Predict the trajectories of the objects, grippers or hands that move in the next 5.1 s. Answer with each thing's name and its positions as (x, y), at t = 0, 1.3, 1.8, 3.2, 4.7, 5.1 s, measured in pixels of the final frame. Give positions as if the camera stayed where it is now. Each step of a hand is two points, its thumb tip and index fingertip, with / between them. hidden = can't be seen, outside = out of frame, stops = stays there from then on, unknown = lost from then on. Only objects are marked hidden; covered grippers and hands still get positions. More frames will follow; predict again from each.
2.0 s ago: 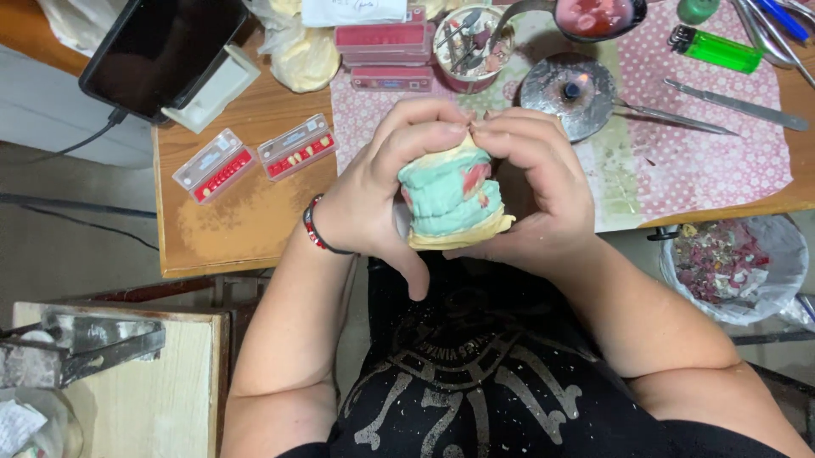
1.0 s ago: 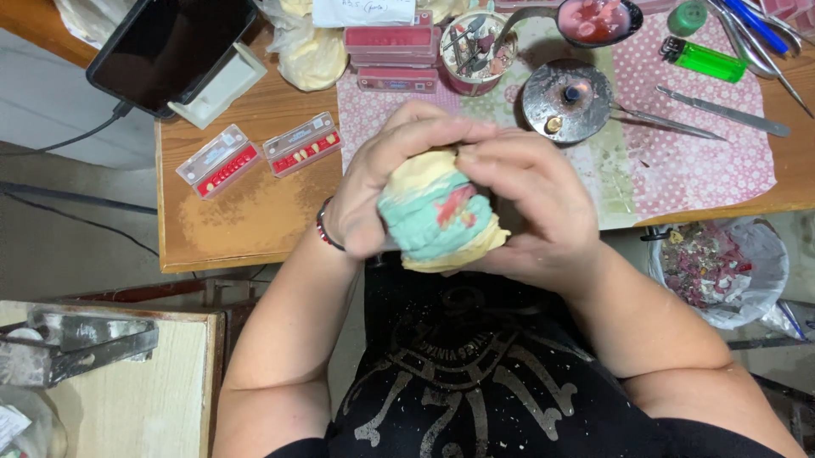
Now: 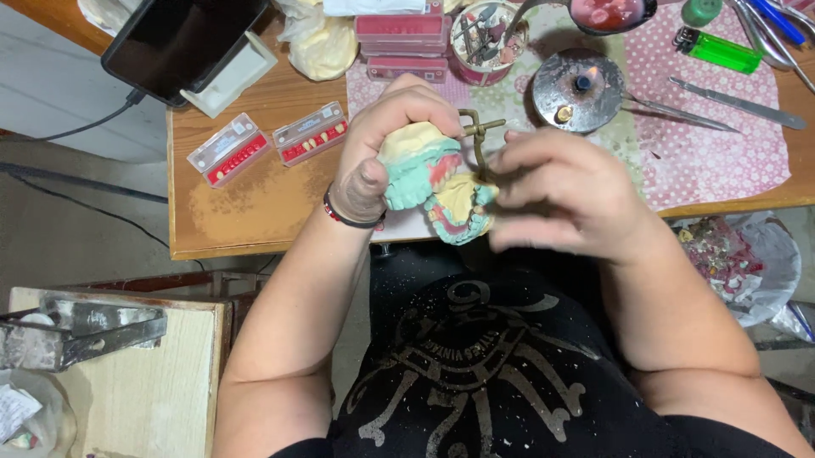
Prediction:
teal and cream dental model on brass articulator: (436, 178) (428, 173) (430, 173) (437, 168) (453, 167) (450, 167)
left hand: (371, 169)/(456, 137) (371, 161)/(459, 137) (369, 162)/(460, 138) (367, 146)/(459, 125) (474, 214)/(438, 100) (473, 214)/(429, 102)
right hand: (496, 246)/(508, 199) (474, 180)/(463, 168) (471, 177)/(465, 171) (481, 245)/(498, 176) (447, 249)/(547, 198) (440, 253)/(514, 170)

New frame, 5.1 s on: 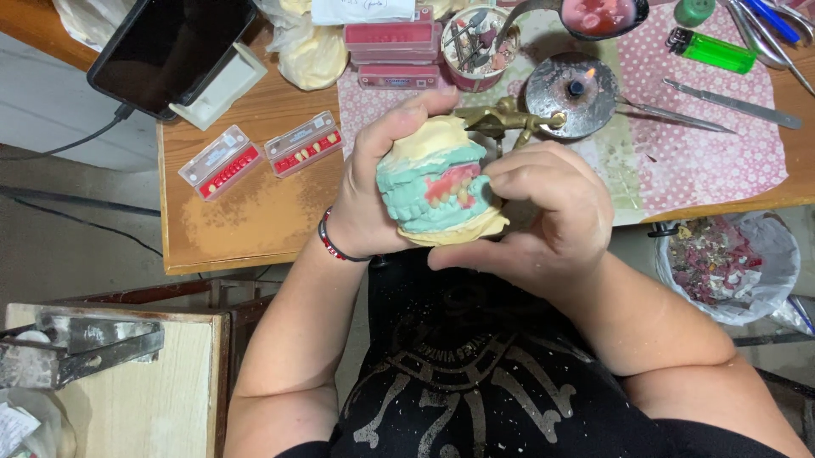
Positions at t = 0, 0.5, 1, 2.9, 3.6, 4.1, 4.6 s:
teal and cream dental model on brass articulator: (441, 182) (455, 178) (465, 176) (446, 178) (448, 181) stops
blue pen-shaped tool: (778, 22) (778, 22) (778, 22) outside outside outside outside
left hand: (466, 227)/(417, 118) (474, 236)/(435, 128) (482, 227)/(449, 129) (458, 229)/(430, 138) (461, 233)/(433, 140) stops
right hand: (434, 268)/(505, 185) (469, 255)/(526, 157) outside outside outside outside unknown

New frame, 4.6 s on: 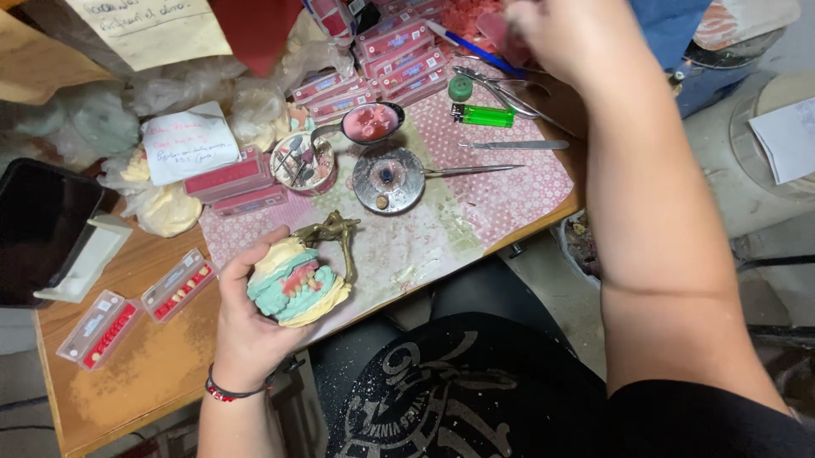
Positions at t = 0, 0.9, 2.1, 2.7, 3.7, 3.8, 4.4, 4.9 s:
long thin metal wax carver: hidden (402, 265) (392, 266) (387, 234) (397, 264) (396, 266) (394, 270) (400, 275)

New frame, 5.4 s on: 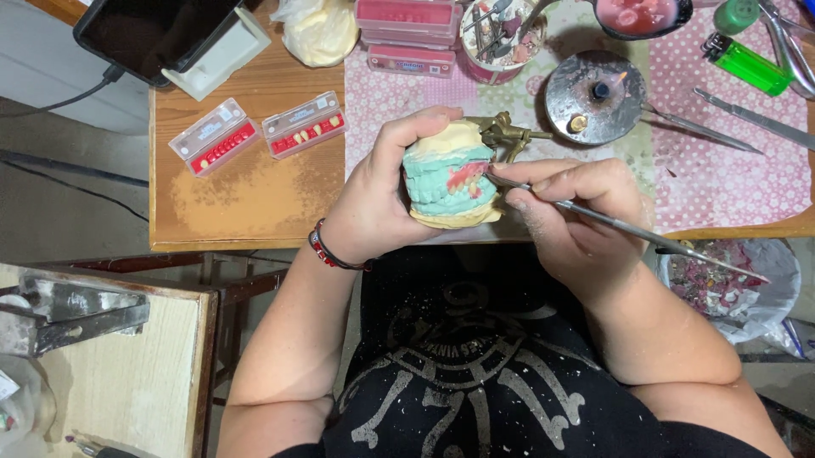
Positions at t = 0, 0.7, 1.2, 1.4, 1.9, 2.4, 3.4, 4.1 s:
teal and cream dental model on brass articulator: (452, 176) (452, 175) (453, 176) (458, 176) (460, 178) (459, 176) (490, 127) (488, 139)
long thin metal wax carver: (627, 226) (630, 222) (805, 53) outside outside stops
double-ended metal wax spatula: (700, 129) (700, 129) (700, 129) (700, 129) (700, 125) (694, 116) (741, 101) (721, 100)
left hand: (473, 226)/(440, 124) (474, 226)/(440, 125) (466, 228)/(444, 124) (455, 225)/(451, 118) (433, 253)/(463, 119) (429, 251)/(466, 121) (510, 211)/(445, 63) (509, 208)/(439, 88)
right hand: (512, 198)/(550, 194) (514, 195)/(552, 192) (807, 119)/outside outside (717, 137)/(723, 140) (745, 145)/(699, 131) (738, 86)/(693, 78) (727, 87)/(708, 87)

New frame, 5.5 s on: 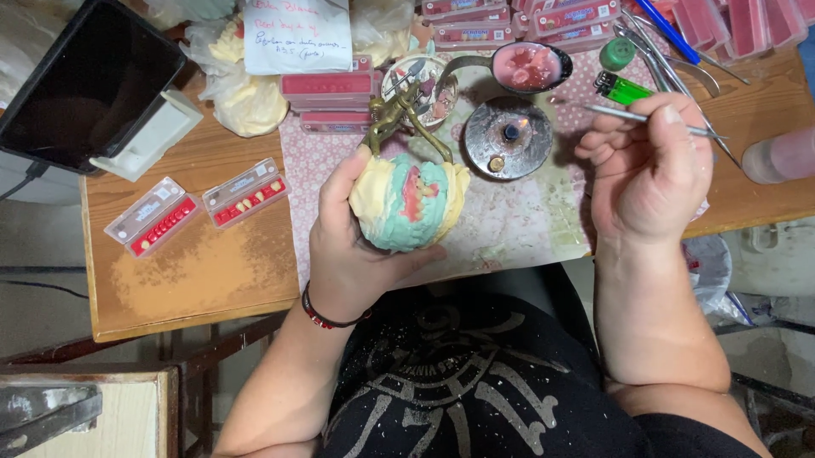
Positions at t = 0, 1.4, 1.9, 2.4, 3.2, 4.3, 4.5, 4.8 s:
double-ended metal wax spatula: (647, 120) (533, 189) (534, 193) (527, 212) (536, 231) (527, 248) (519, 257) (525, 249)
right hand: (659, 108)/(636, 111) (550, 185)/(533, 179) (551, 193)/(539, 183) (543, 216)/(534, 204) (548, 241)/(539, 229) (532, 258)/(516, 233) (523, 277)/(511, 245) (530, 253)/(516, 238)

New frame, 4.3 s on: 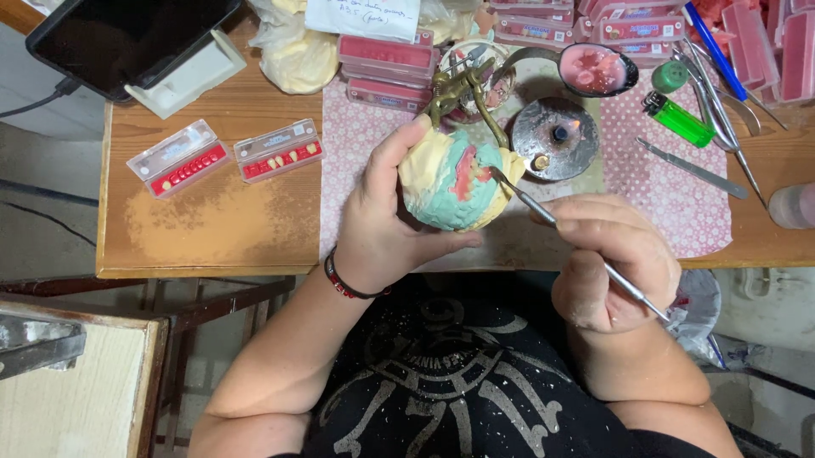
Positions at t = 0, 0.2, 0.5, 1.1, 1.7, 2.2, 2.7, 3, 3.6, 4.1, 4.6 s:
teal and cream dental model on brass articulator: (458, 174) (458, 175) (460, 175) (461, 175) (459, 175) (458, 175) (453, 174) (452, 171) (455, 186) (462, 194) (461, 202)
double-ended metal wax spatula: (579, 244) (572, 252) (577, 246) (600, 232) (594, 236) (591, 242) (708, 129) (709, 139) (581, 173) (573, 196) (576, 214)
left hand: (475, 241)/(414, 126) (475, 243)/(415, 126) (476, 242)/(416, 126) (476, 243)/(418, 128) (475, 242)/(418, 127) (476, 244)/(415, 129) (473, 240)/(408, 125) (473, 236)/(407, 124) (470, 241)/(405, 133) (471, 250)/(421, 134) (479, 264)/(423, 140)
right hand: (586, 254)/(567, 229) (576, 271)/(562, 240) (584, 249)/(566, 234) (607, 235)/(596, 224) (604, 241)/(592, 227) (603, 248)/(589, 237) (726, 121)/(712, 118) (723, 131)/(707, 128) (503, 243)/(555, 215) (494, 236)/(552, 230) (491, 247)/(550, 246)

